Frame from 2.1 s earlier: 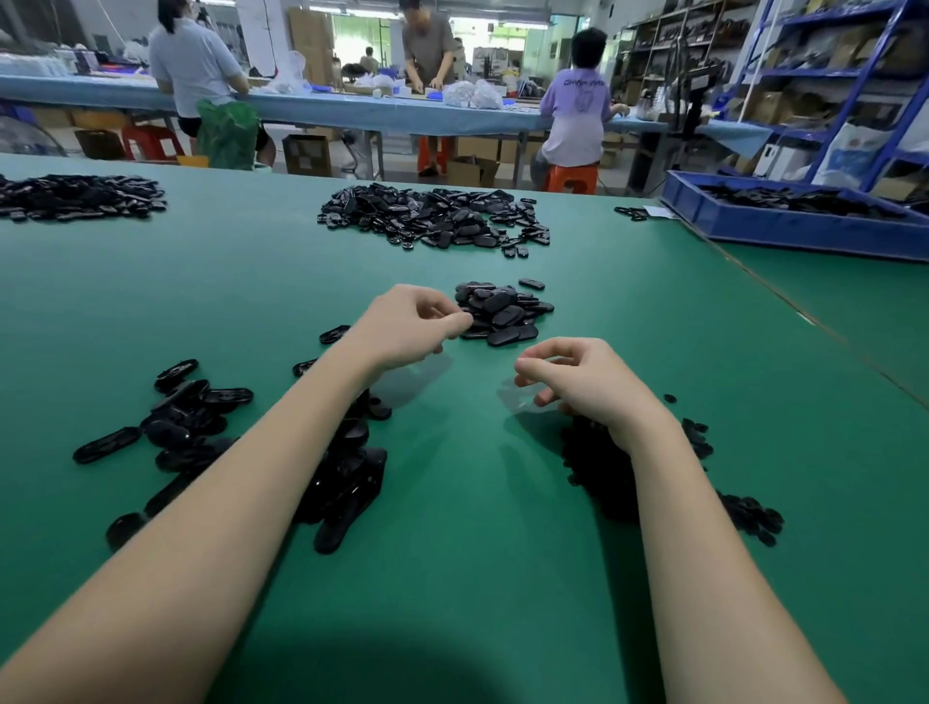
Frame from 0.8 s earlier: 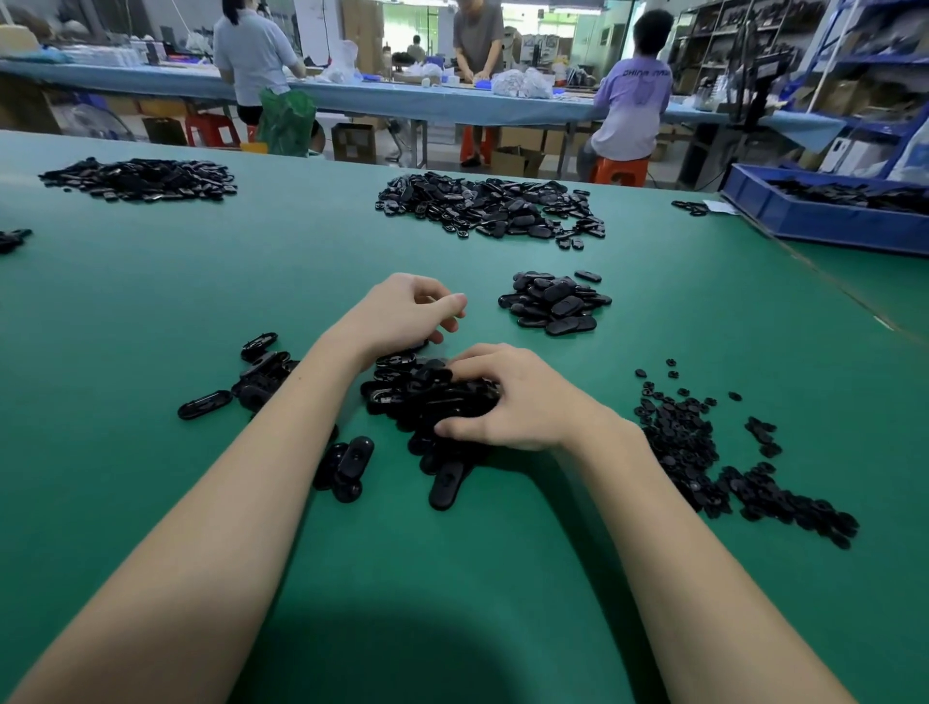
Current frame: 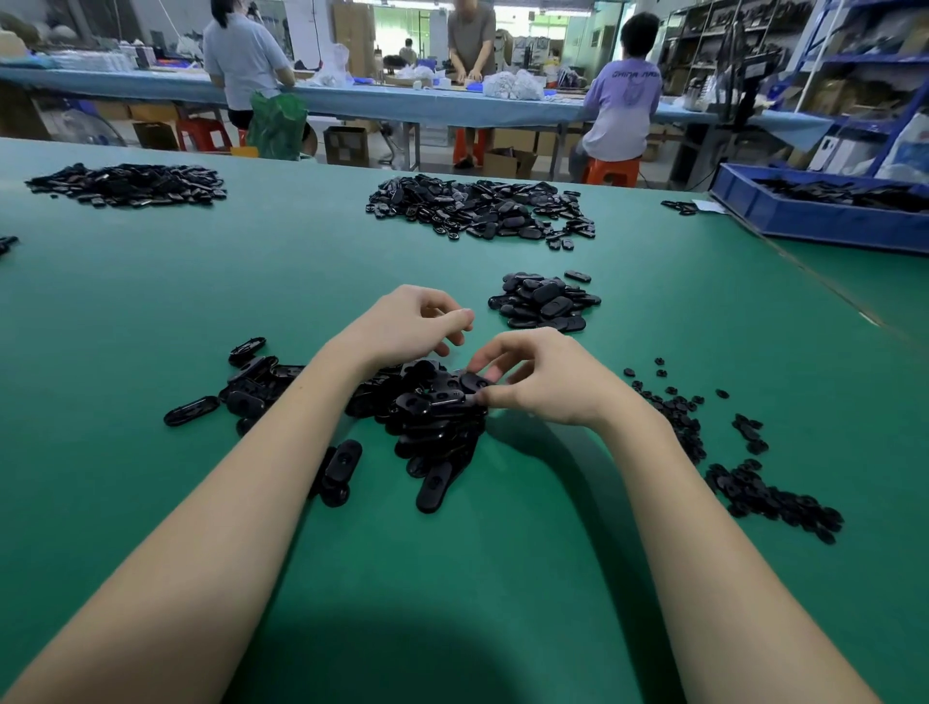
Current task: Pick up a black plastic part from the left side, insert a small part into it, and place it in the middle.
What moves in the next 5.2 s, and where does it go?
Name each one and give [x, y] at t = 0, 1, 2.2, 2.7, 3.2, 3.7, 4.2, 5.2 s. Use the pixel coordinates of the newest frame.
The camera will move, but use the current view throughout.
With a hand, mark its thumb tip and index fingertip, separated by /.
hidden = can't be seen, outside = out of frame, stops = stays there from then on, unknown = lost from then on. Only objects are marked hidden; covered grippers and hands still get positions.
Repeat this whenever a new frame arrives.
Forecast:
black oval plastic part: [472, 383] [559, 353] [559, 342] [558, 343] [559, 343] [548, 345] [546, 345] hidden
left hand: [472, 311]/[470, 331] [547, 368]/[559, 339] [555, 358]/[557, 334] [559, 362]/[559, 336] [553, 346]/[560, 332] [550, 359]/[550, 343] [548, 359]/[549, 343] [588, 309]/[575, 293]
right hand: [473, 394]/[470, 374] [607, 424]/[611, 413] [565, 347]/[575, 347] [565, 346]/[576, 340] [558, 334]/[567, 340] [561, 351]/[570, 352] [560, 352]/[569, 353] [584, 354]/[582, 358]

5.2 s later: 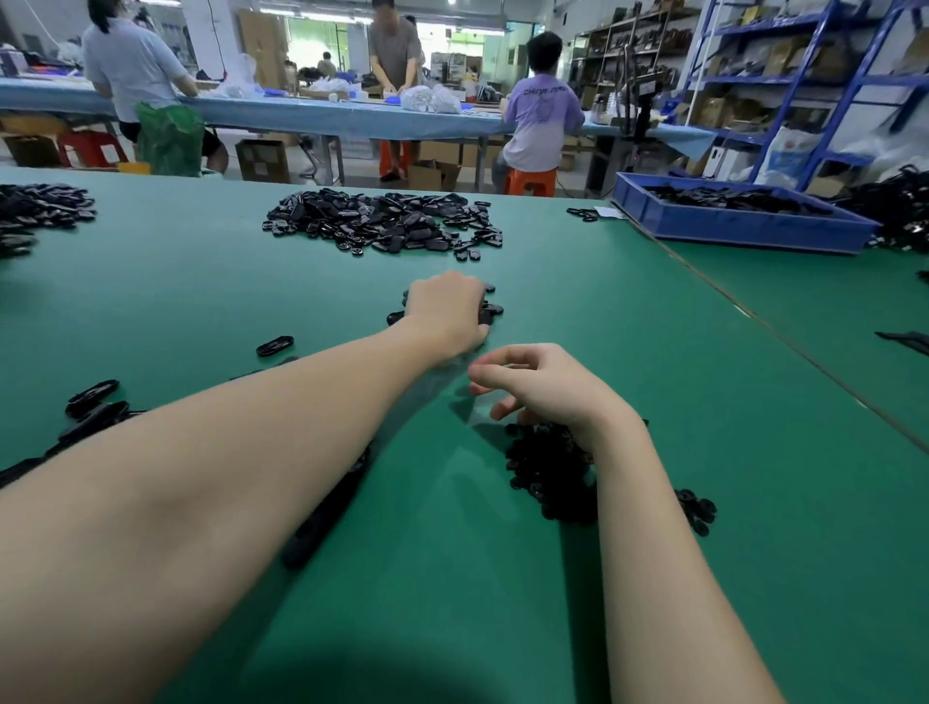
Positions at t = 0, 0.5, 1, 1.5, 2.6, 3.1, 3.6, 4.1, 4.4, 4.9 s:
black oval plastic part: hidden hidden hidden [364, 426] [409, 374] [379, 367] [407, 369] [453, 395] [441, 367] [436, 358]
black oval plastic part: hidden hidden hidden hidden [423, 394] [368, 412] [383, 438] stops
left hand: [485, 320]/[471, 305] [456, 317]/[451, 329] [371, 417]/[377, 413] [363, 432]/[373, 416] [409, 349]/[403, 358] [382, 342]/[377, 351] [394, 350]/[406, 354] [435, 384]/[441, 382] [422, 383]/[425, 360] [437, 388]/[441, 358]
right hand: [471, 369]/[470, 373] [458, 375]/[458, 378] [406, 413]/[414, 416] [409, 413]/[417, 417] [415, 376]/[415, 377] [367, 416]/[387, 379] [411, 381]/[411, 385] [508, 421]/[513, 415] [507, 433]/[510, 423] [449, 369]/[444, 367]

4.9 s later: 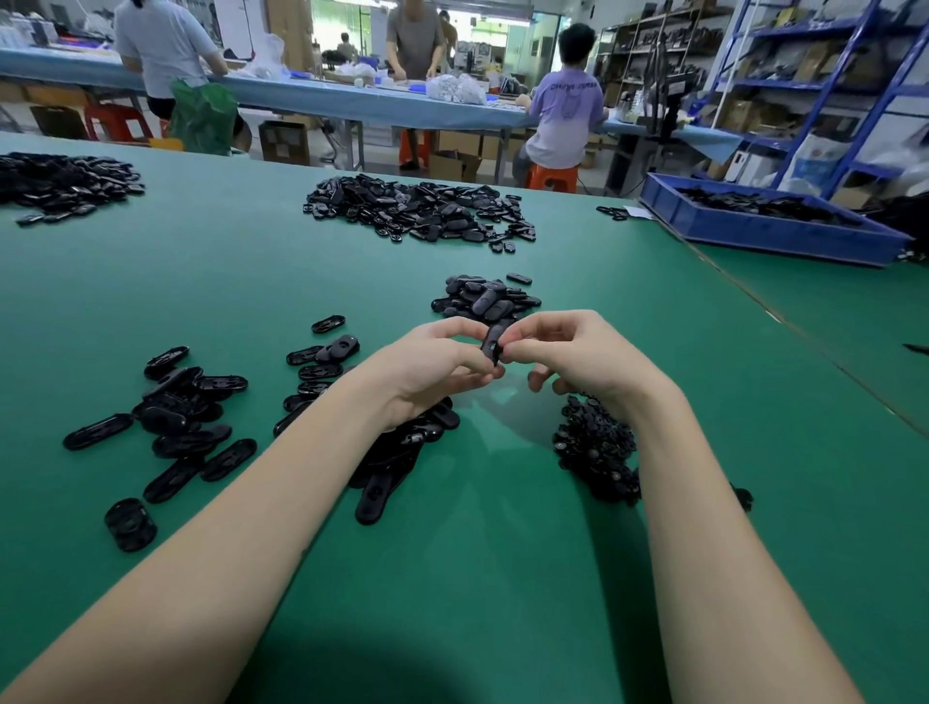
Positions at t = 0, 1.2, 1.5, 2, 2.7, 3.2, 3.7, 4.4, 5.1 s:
black oval plastic part: [493, 343] [501, 332] [504, 336] [504, 343] [499, 341] [489, 346] [490, 332] [482, 302] [482, 302]
left hand: [492, 371]/[498, 342] [492, 339]/[499, 321] [493, 341]/[499, 326] [490, 346]/[500, 331] [493, 349]/[493, 335] [485, 358]/[487, 344] [483, 342]/[481, 328] [468, 321]/[470, 320] [458, 321]/[462, 323]
right hand: [506, 353]/[503, 350] [513, 339]/[512, 337] [512, 341]/[515, 340] [503, 343]/[517, 333] [494, 329]/[500, 340] [499, 355]/[510, 358] [496, 339]/[506, 330] [523, 292]/[527, 297] [462, 395]/[477, 399]

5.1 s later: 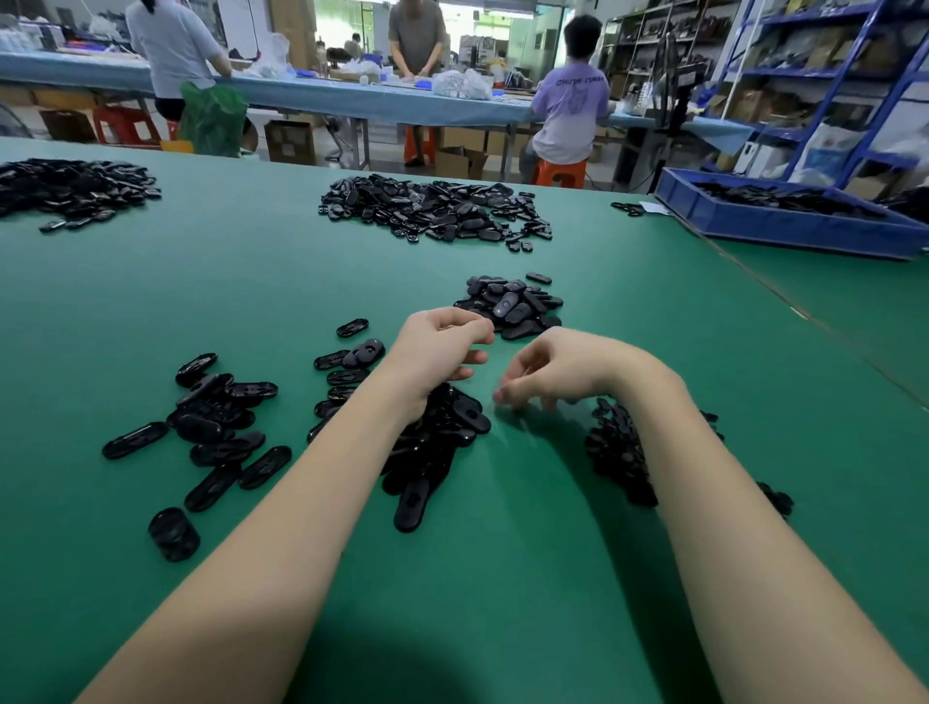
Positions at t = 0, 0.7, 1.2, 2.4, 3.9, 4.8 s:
black oval plastic part: [472, 418] [527, 368] [526, 370] [531, 360] stops
left hand: [487, 324]/[491, 326] [525, 356]/[533, 350] [510, 367]/[529, 361] [515, 361]/[529, 347] [521, 349]/[526, 341] [539, 362]/[538, 350]
right hand: [492, 398]/[507, 402] [531, 369]/[542, 369] [585, 447]/[580, 429] [547, 364]/[543, 356] [537, 345]/[541, 343] [534, 352]/[537, 357]

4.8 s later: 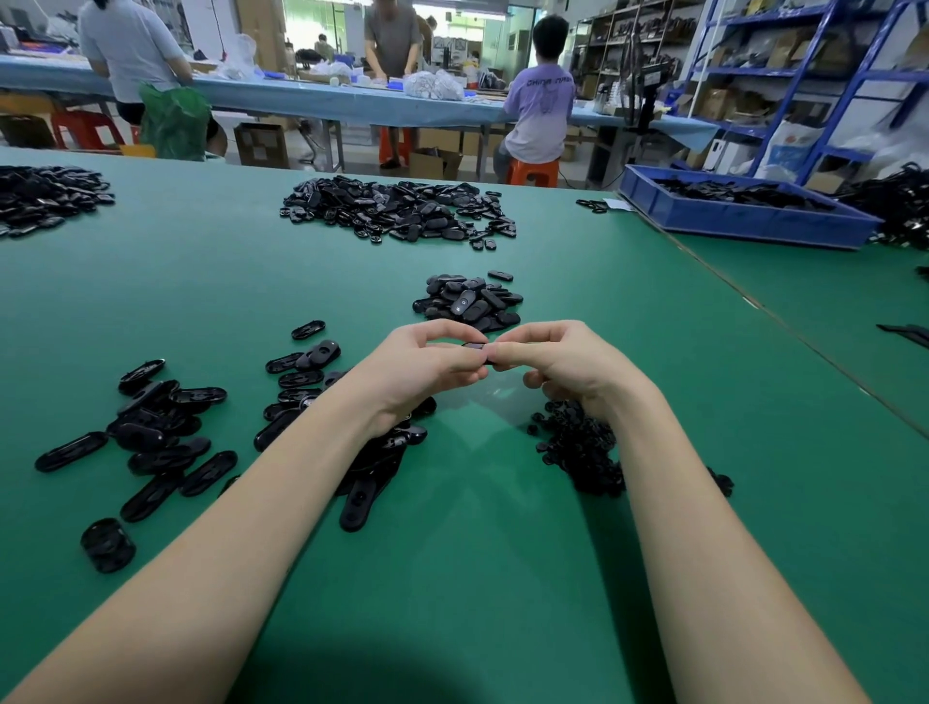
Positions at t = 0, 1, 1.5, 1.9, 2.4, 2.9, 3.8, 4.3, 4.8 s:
black oval plastic part: [479, 350] [478, 355] [479, 352] [478, 341] [485, 345] [481, 352] [471, 363] [469, 366] [466, 346]
left hand: [488, 357]/[486, 346] [469, 361]/[485, 347] [472, 358]/[486, 346] [471, 347]/[480, 333] [477, 347]/[487, 334] [476, 353]/[483, 345] [466, 375]/[475, 363] [469, 377]/[476, 367] [456, 352]/[453, 339]
right hand: [482, 348]/[487, 353] [483, 353]/[495, 358] [484, 348]/[495, 354] [488, 339]/[493, 339] [492, 343]/[496, 344] [472, 349]/[485, 350] [474, 374]/[485, 372] [479, 373]/[492, 375] [471, 354]/[472, 339]

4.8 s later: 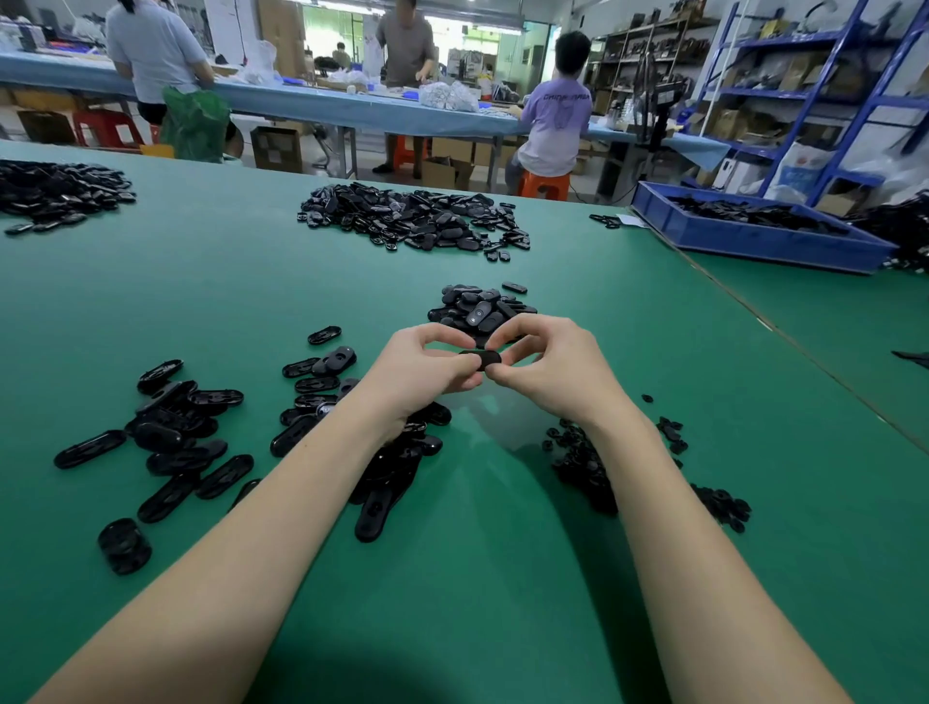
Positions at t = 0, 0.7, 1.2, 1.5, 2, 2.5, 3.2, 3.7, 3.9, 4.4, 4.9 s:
black oval plastic part: [483, 359] [482, 298] hidden hidden hidden hidden hidden hidden hidden hidden hidden
black oval plastic part: [433, 414] [433, 414] [433, 414] [439, 407] [493, 377] [490, 368] [500, 367] [496, 364] [497, 364] stops
left hand: [473, 364]/[471, 351] [450, 339]/[452, 340] [453, 343]/[458, 347] [455, 348]/[461, 352] [488, 376]/[495, 368] [470, 387]/[486, 365] [484, 371]/[490, 360] [480, 366]/[487, 357] [482, 364]/[489, 357] [490, 363]/[494, 357] [494, 366]/[500, 356]
right hand: [488, 367]/[491, 352] [482, 289]/[493, 294] [450, 394]/[460, 405] [443, 417]/[459, 409] [517, 394]/[521, 384] [533, 455]/[538, 439] [514, 379]/[514, 367] [510, 370]/[511, 363] [514, 364]/[501, 361] [503, 367]/[509, 364] [501, 363]/[518, 371]

